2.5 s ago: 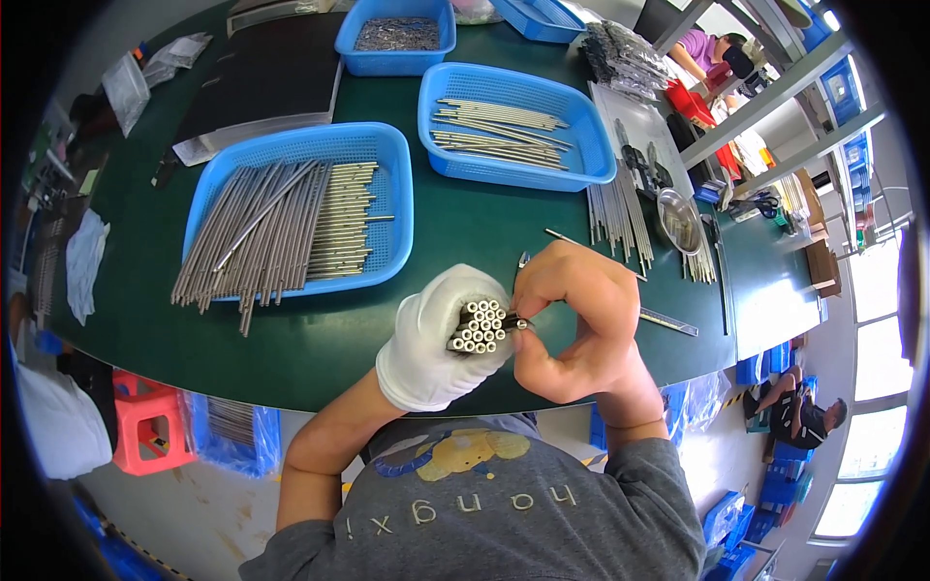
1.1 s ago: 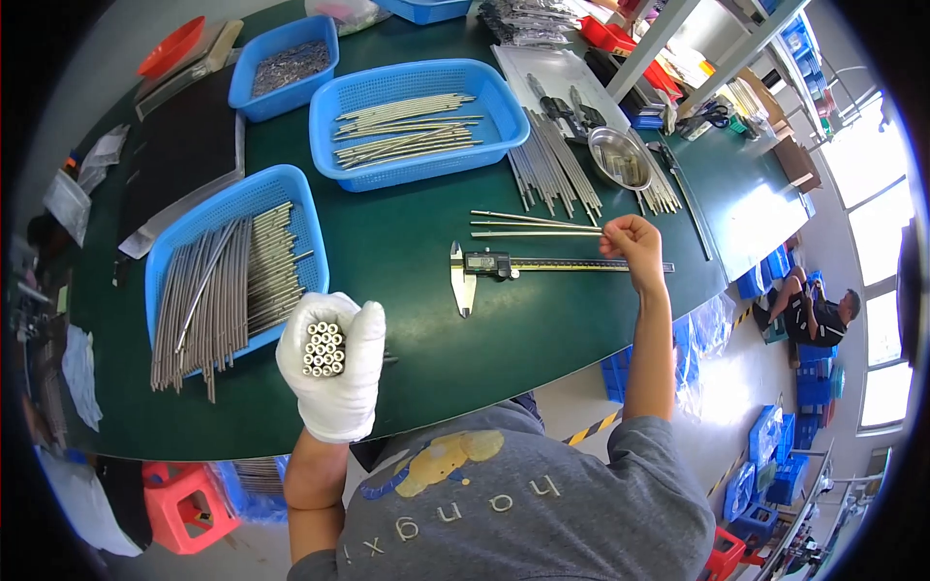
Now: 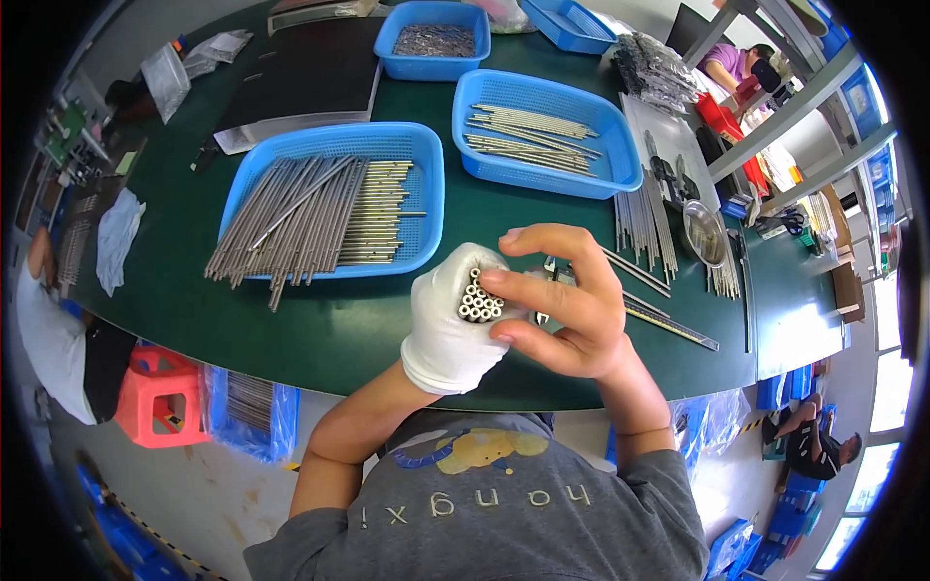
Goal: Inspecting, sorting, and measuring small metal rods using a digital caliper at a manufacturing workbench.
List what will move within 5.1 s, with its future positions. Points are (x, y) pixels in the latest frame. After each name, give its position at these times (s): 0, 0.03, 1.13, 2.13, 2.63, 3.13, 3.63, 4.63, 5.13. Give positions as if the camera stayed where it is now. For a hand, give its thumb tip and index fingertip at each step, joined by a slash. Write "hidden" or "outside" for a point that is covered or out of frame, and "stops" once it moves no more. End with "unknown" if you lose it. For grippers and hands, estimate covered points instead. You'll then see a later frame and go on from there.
small bundle of metal rods: (481, 298) (481, 299) (483, 297) (278, 283) (279, 217) (274, 210) hidden hidden hidden
large bundle of metal rods: hidden hidden hidden hidden hidden hidden (376, 195) (365, 207) (355, 216)
left hand: (527, 296)/(504, 278) (527, 298)/(503, 279) (527, 307)/(504, 284) (328, 230)/(308, 233) (293, 233)/(277, 222) (309, 293)/(292, 235) (357, 231)/(380, 165) (364, 233)/(377, 176) (349, 230)/(367, 201)
right hand: (497, 332)/(492, 272) (497, 332)/(492, 276) (495, 333)/(491, 320) (298, 213)/(292, 195) (309, 177)/(286, 160) (333, 238)/(347, 240) (297, 282)/(331, 235) (298, 295)/(320, 283) (292, 297)/(316, 280)

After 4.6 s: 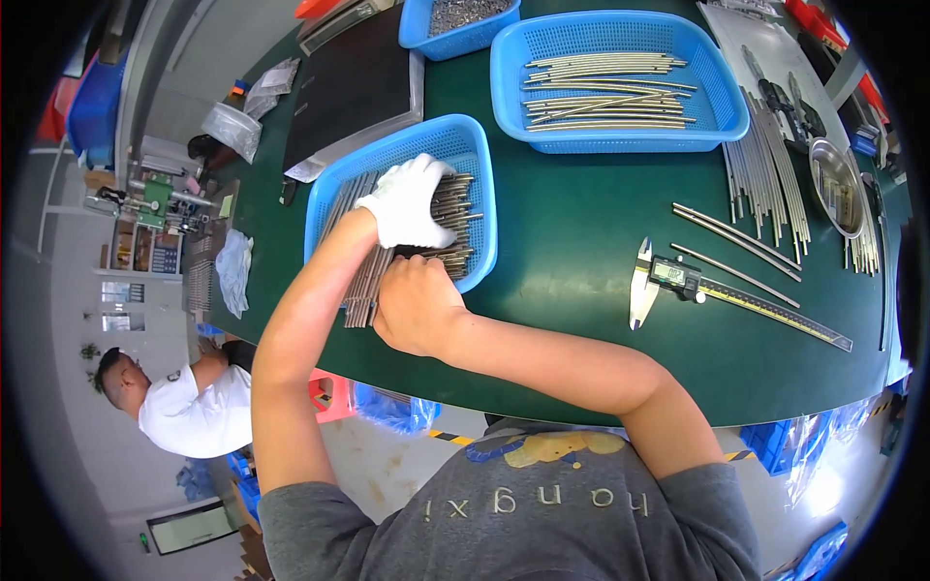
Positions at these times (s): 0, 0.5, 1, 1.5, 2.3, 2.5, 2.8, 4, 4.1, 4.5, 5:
large bundle of metal rods: (440, 208) (433, 218) (427, 222) (435, 221) (386, 159) (357, 170) (222, 240) (435, 260) (437, 258) (440, 238) (464, 273)
left hand: (443, 235)/(446, 172) (430, 234)/(443, 199) (439, 242)/(453, 219) (446, 230)/(454, 212) (417, 164)/(403, 141) (363, 132)/(343, 111) (164, 235)/(149, 219) (483, 257)/(456, 257) (485, 255)/(457, 254) (493, 239)/(461, 227) (494, 277)/(471, 279)
right hand: (385, 310)/(408, 293) (380, 313)/(402, 291) (385, 308)/(398, 294) (383, 315)/(391, 297) (369, 318)/(396, 270) (384, 326)/(410, 287) (424, 287)/(443, 252) (464, 158)/(426, 136) (465, 170)/(422, 144) (435, 155)/(410, 151) (458, 156)/(431, 151)

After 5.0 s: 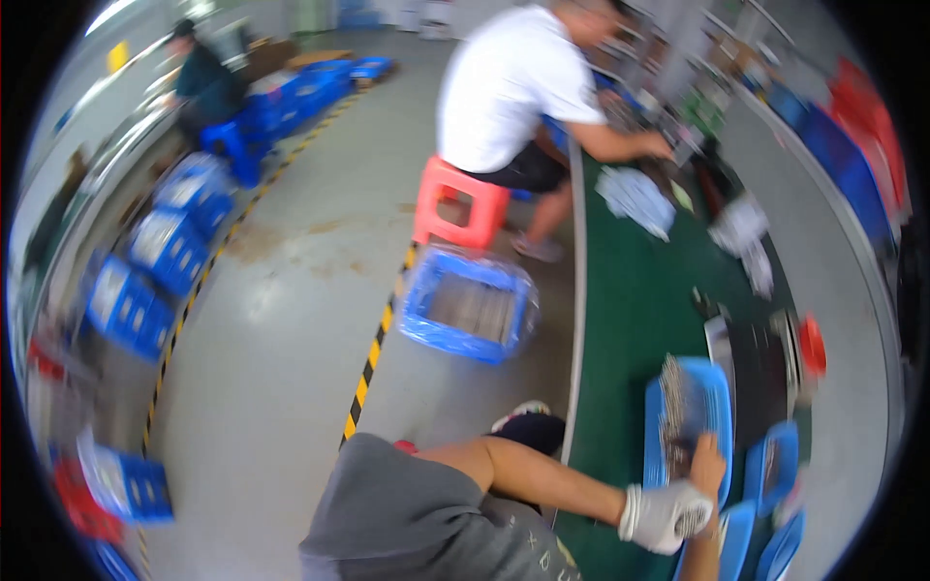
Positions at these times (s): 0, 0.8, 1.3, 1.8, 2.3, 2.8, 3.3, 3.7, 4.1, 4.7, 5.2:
large bundle of metal rods: (689, 520) (634, 552) (649, 519) (640, 524) (621, 544) (651, 544) stops
left hand: (682, 535)/(688, 526) (640, 564)/(654, 549) (657, 540)/(666, 525) (666, 558)/(673, 540) (651, 572)/(660, 558) (649, 569)/(655, 555) (646, 572)/(657, 557) (637, 574)/(656, 556) (632, 574)/(655, 555) (632, 571)/(652, 555) outside/(654, 561)
right hand: (687, 454)/(697, 438) (662, 478)/(681, 460) (640, 532)/(667, 501) (578, 517)/(603, 514) (576, 521)/(605, 514) (625, 567)/(657, 547) outside/(678, 574) (656, 574)/(676, 573) (653, 568)/(672, 570) (654, 571)/(678, 568) (659, 572)/(677, 574)

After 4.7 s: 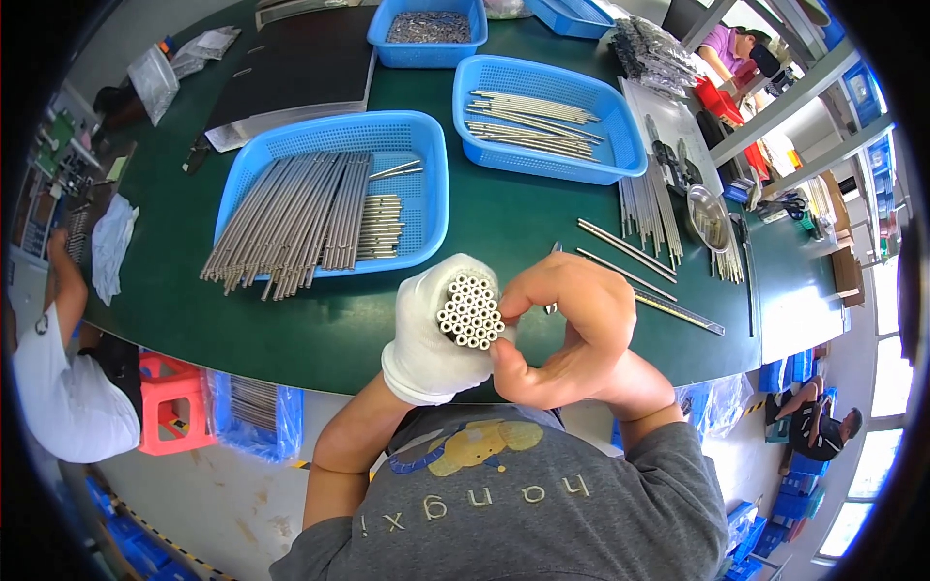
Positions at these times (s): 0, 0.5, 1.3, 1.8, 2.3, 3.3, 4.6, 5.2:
large bundle of metal rods: (471, 311) (479, 308) (477, 308) (482, 309) (473, 308) (475, 316) (463, 296) (498, 325)
few metal rods: hidden hidden hidden hidden (495, 335) (530, 350) (628, 257) (633, 257)
left hand: (515, 325)/(492, 300) (533, 334)/(503, 299) (521, 332)/(502, 294) (521, 330)/(501, 291) (514, 339)/(496, 293) (525, 359)/(499, 296) (512, 296)/(488, 289) (548, 318)/(520, 309)
right hand: (512, 336)/(520, 302) (521, 317)/(533, 299) (521, 309)/(518, 293) (520, 333)/(500, 316) (511, 343)/(503, 330) (499, 345)/(516, 336) (670, 278)/(674, 275) (667, 284)/(676, 275)

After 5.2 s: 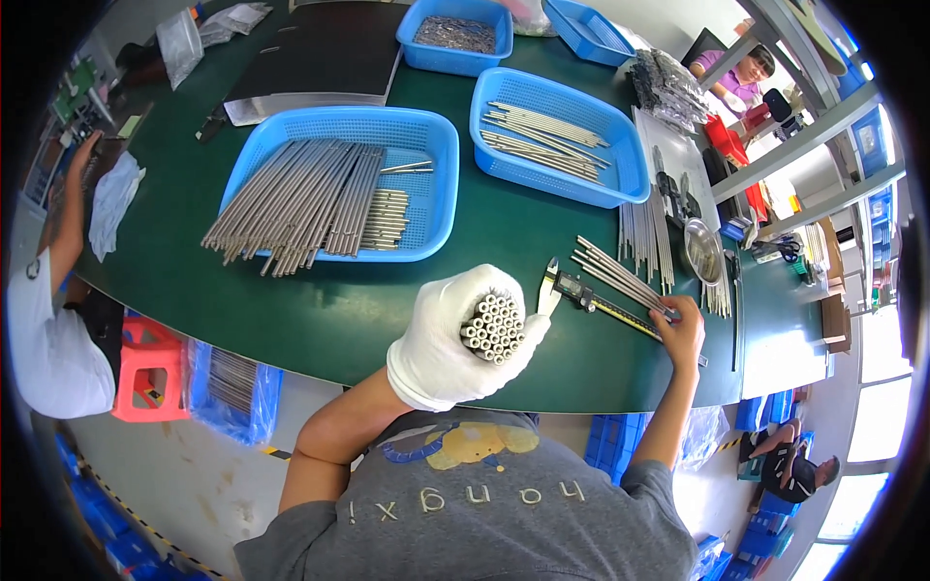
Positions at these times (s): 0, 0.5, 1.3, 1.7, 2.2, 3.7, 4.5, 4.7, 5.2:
large bundle of metal rods: (493, 327) (482, 312) (485, 320) (475, 313) (485, 310) stops
left hand: (541, 326)/(516, 314) (528, 319)/(508, 306) (521, 331)/(524, 289) (521, 322)/(521, 284) (527, 330)/(511, 309) (517, 327)/(512, 293) (524, 308)/(499, 296) (520, 310)/(494, 297) (522, 319)/(498, 292)
right hand: (655, 312)/(665, 304) (635, 283)/(633, 271) (511, 302)/(511, 282) (532, 276)/(527, 247) (542, 308)/(520, 261) (508, 322)/(471, 287) (489, 346)/(526, 332) (480, 337)/(523, 334) (479, 332)/(525, 298)

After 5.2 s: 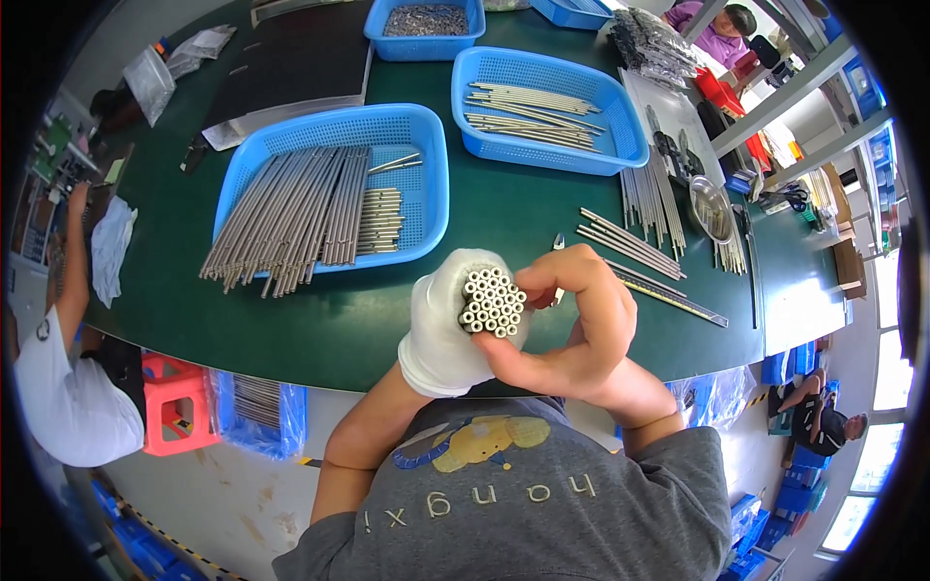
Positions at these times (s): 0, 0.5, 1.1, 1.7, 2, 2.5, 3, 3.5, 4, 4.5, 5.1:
large bundle of metal rods: (493, 302) (495, 309) (486, 303) (417, 264) (294, 206) (332, 233) (292, 234) (314, 208) hidden hidden hidden
single metal rod: hidden hidden (514, 283) (727, 136) (787, 268) (713, 234) hidden hidden hidden hidden hidden
digital caliper: (636, 286) (636, 286) (636, 286) (636, 286) (636, 286) (636, 286) (636, 286) (636, 286) (673, 304) (755, 383) (730, 474)
left hand: (532, 304)/(503, 280) (530, 318)/(510, 272) (520, 309)/(508, 260) (425, 231)/(411, 221) (301, 165)/(282, 173) (352, 260)/(362, 251) (304, 242)/(338, 234) (362, 200)/(375, 177) (518, 251)/(531, 218) (589, 269)/(596, 241) (632, 365)/(622, 377)
right hand: (487, 326)/(529, 287) (510, 294)/(504, 273) (497, 311)/(482, 292) (827, 178)/(829, 170) (804, 304)/(802, 310) (715, 249)/(721, 251) (669, 321)/(674, 313) (622, 304)/(636, 281) (552, 272)/(565, 245) (624, 371)/(644, 335) (639, 417)/(666, 412)

